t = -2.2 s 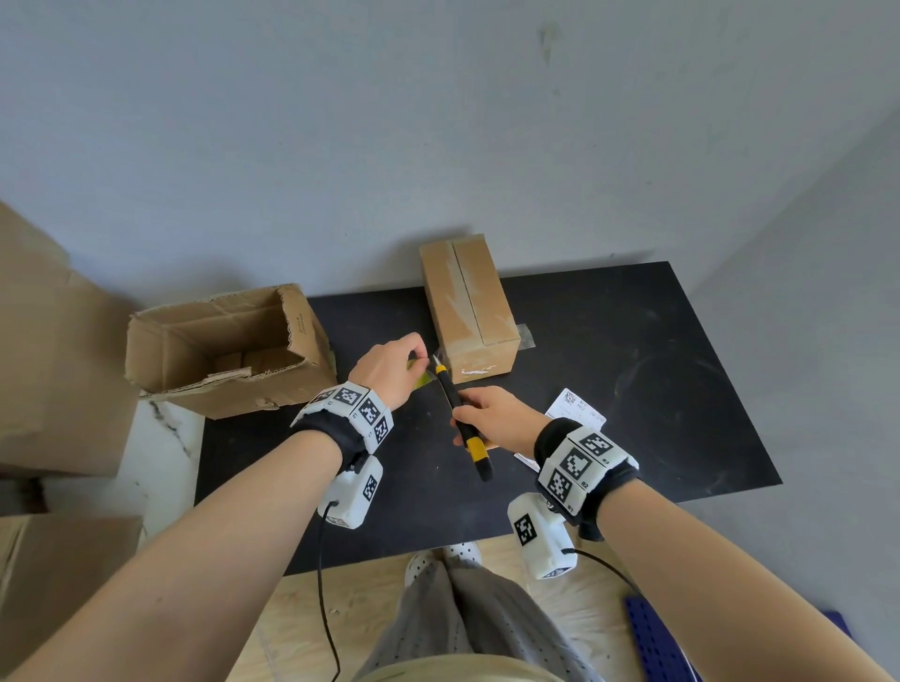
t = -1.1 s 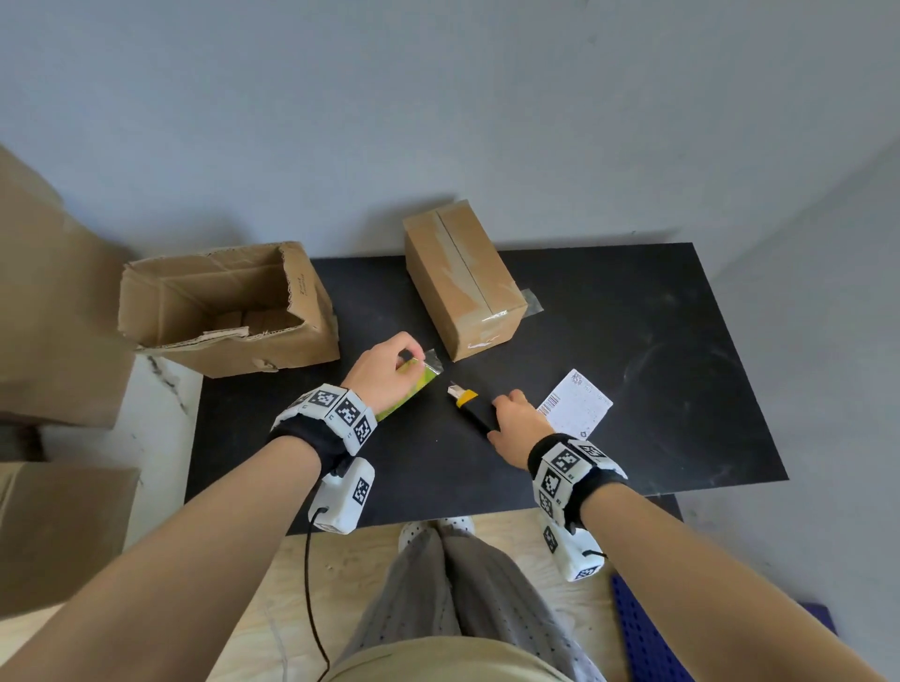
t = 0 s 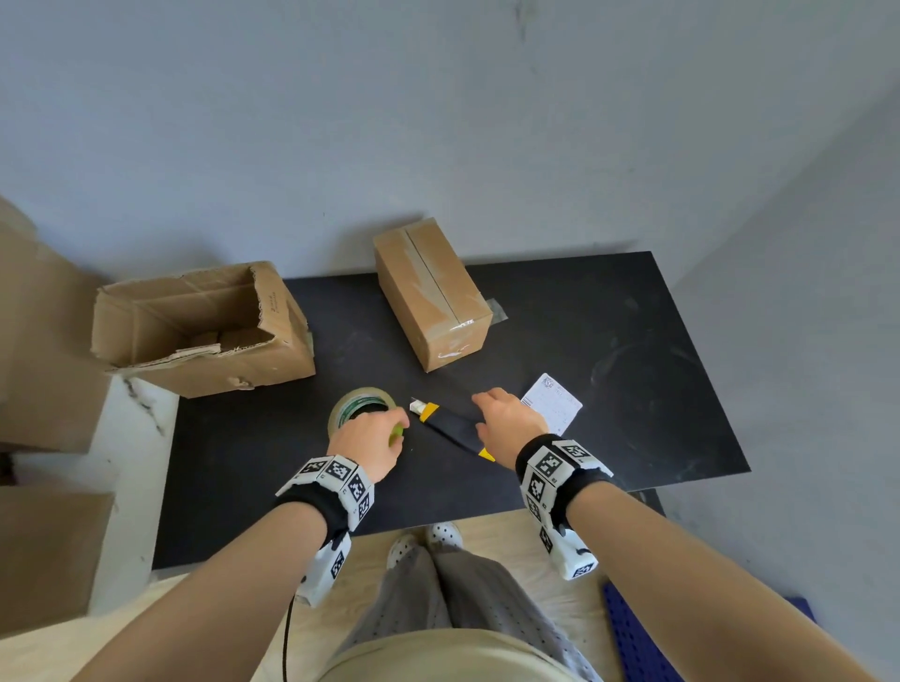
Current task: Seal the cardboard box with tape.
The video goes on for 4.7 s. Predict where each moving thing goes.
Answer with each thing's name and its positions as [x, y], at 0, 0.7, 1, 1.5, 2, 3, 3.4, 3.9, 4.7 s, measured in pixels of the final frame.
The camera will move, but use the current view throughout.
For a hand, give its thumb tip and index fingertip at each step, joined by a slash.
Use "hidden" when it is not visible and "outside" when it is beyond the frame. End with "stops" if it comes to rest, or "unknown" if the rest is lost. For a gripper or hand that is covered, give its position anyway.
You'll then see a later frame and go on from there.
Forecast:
roll of clear tape with green core: [363, 418] [386, 418] stops
left hand: [401, 429]/[409, 419] [430, 349]/[439, 307] [440, 357]/[449, 310] [428, 322]/[443, 315] [407, 336]/[407, 311] [413, 345]/[408, 303] [418, 339]/[410, 308] stops
right hand: [481, 419]/[475, 395] [507, 345]/[498, 320] [494, 331]/[474, 292] [485, 348]/[468, 307] [483, 365]/[483, 309] [484, 334]/[471, 301] [473, 336]/[469, 302] [470, 333]/[468, 307] [448, 333]/[477, 315]

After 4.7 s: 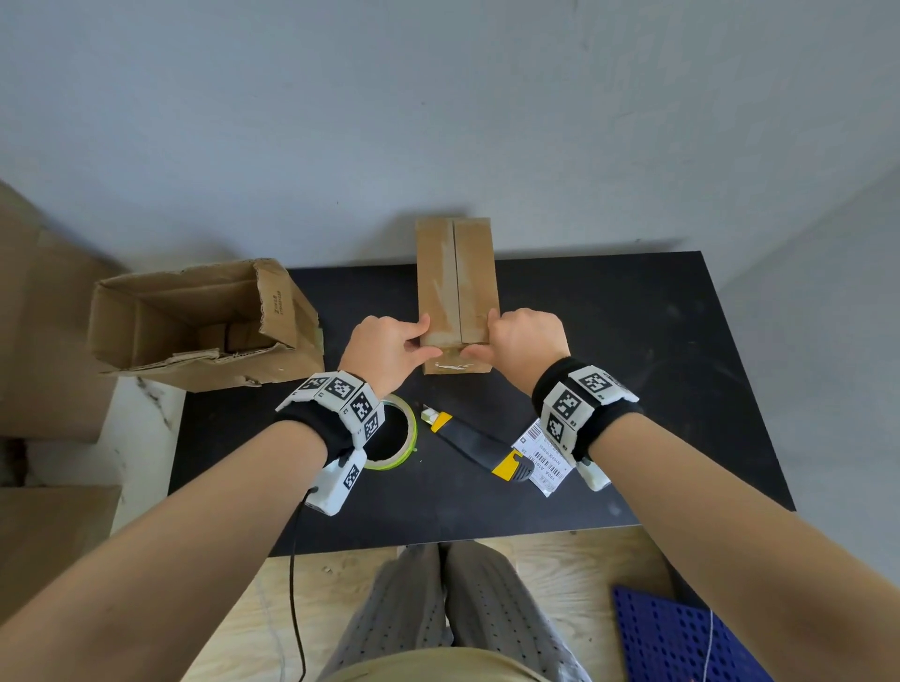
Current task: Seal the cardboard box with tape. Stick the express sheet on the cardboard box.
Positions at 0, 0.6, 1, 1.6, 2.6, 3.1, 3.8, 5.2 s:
small taped cardboard box: [457, 293] [457, 289] [458, 294] [436, 283] [458, 294] [463, 296] [458, 304] [458, 304]
white printed express label: [544, 454] [544, 454] [544, 454] [544, 454] [544, 454] [544, 454] [563, 444] [607, 383]
left hand: [439, 348]/[430, 316] [433, 354]/[450, 321] [445, 334]/[440, 296] [474, 332]/[405, 293] [414, 332]/[414, 303] [436, 337]/[443, 316] [523, 437]/[538, 429] [600, 363]/[600, 360]
right hand: [465, 344]/[499, 324] [480, 365]/[471, 324] [510, 344]/[509, 322] [501, 340]/[468, 327] [500, 339]/[502, 308] [519, 354]/[516, 335] [590, 473]/[576, 451] [653, 359]/[636, 355]

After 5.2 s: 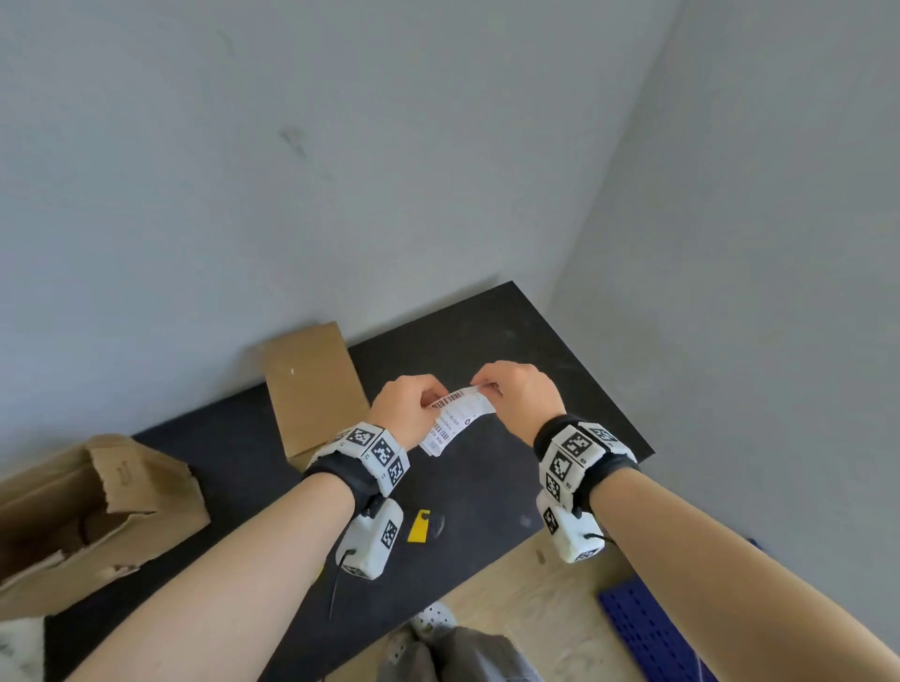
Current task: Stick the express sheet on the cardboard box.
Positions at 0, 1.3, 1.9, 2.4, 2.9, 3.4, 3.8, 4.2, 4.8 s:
white printed express label: [457, 416] [297, 380] [336, 385] [392, 403] [409, 410] [387, 391] [341, 398] [330, 415] [312, 384]
white label backing paper: hidden hidden [299, 392] [310, 443] [320, 470] [343, 507] stops
left hand: [448, 402]/[448, 400] [292, 387]/[300, 385] [264, 414]/[270, 409] [250, 480]/[254, 475] [259, 503]/[262, 498] [322, 455]/[309, 449] [319, 453]/[317, 448] [295, 460]/[297, 452] [278, 427]/[276, 422]
right hand: [484, 382]/[473, 384] [291, 404]/[294, 393] [353, 380]/[349, 381] [427, 393]/[423, 392] [452, 401]/[450, 397] [392, 386]/[388, 381] [341, 391]/[340, 385] [326, 399]/[329, 395] [357, 397]/[348, 382]

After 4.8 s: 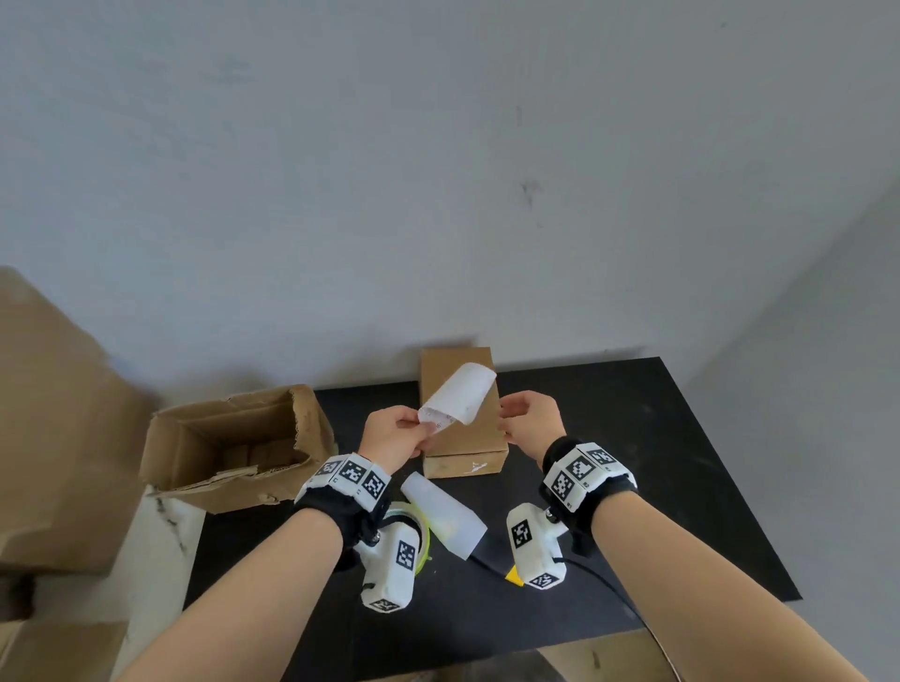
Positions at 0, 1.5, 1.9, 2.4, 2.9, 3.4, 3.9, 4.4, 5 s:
left hand: [430, 426]/[428, 420] [449, 431]/[431, 419] [447, 431]/[429, 417] [442, 432]/[427, 427] [456, 459]/[462, 426] [450, 440]/[455, 416] [445, 409]/[450, 387] [444, 403]/[440, 365] [445, 413]/[431, 354]
right hand: [501, 422]/[496, 405] [478, 425]/[488, 409] [478, 425]/[489, 407] [494, 425]/[501, 415] [476, 458]/[469, 422] [471, 448]/[470, 414] [472, 405]/[470, 380] [468, 379]/[464, 361] [469, 379]/[466, 352]

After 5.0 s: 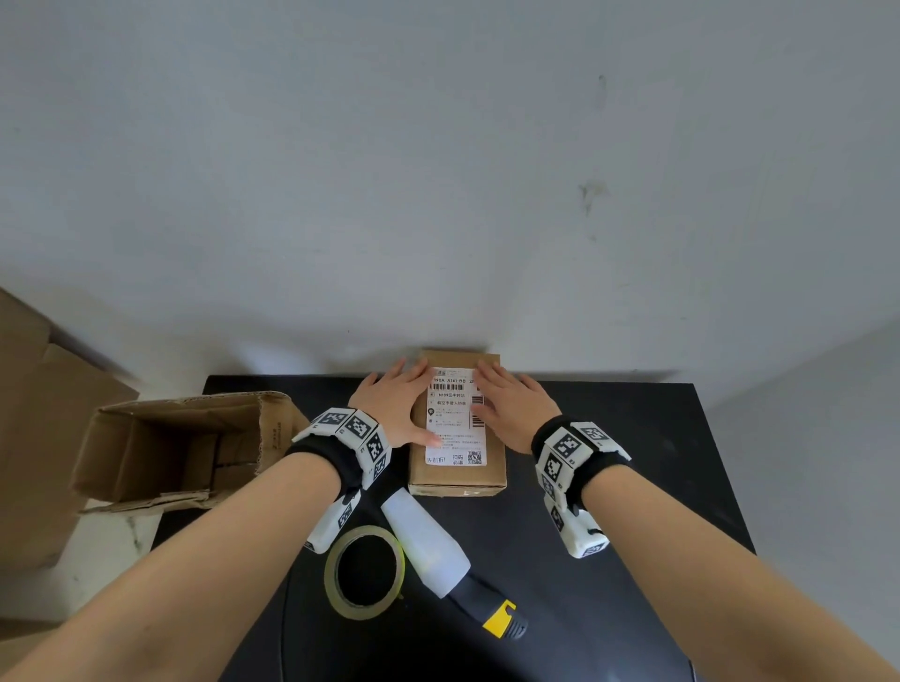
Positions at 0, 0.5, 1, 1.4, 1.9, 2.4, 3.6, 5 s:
small taped cardboard box: [458, 423] [458, 423] [458, 423] [458, 423] [462, 425] [471, 438] stops
white printed express label: [456, 416] [453, 419] [456, 418] [457, 418] [462, 424] [472, 438] [475, 438] [474, 428]
left hand: [441, 438]/[434, 363] [436, 454]/[434, 363] [435, 457]/[433, 365] [435, 455]/[430, 375] [437, 457]/[433, 400] [439, 460]/[446, 417] [454, 504]/[452, 450] [439, 461]/[452, 397]
right hand: [473, 402]/[475, 366] [446, 406]/[445, 366] [481, 396]/[478, 363] [490, 414]/[480, 379] [505, 463]/[488, 418] [494, 522]/[482, 476] [477, 513]/[470, 464] [484, 449]/[504, 390]

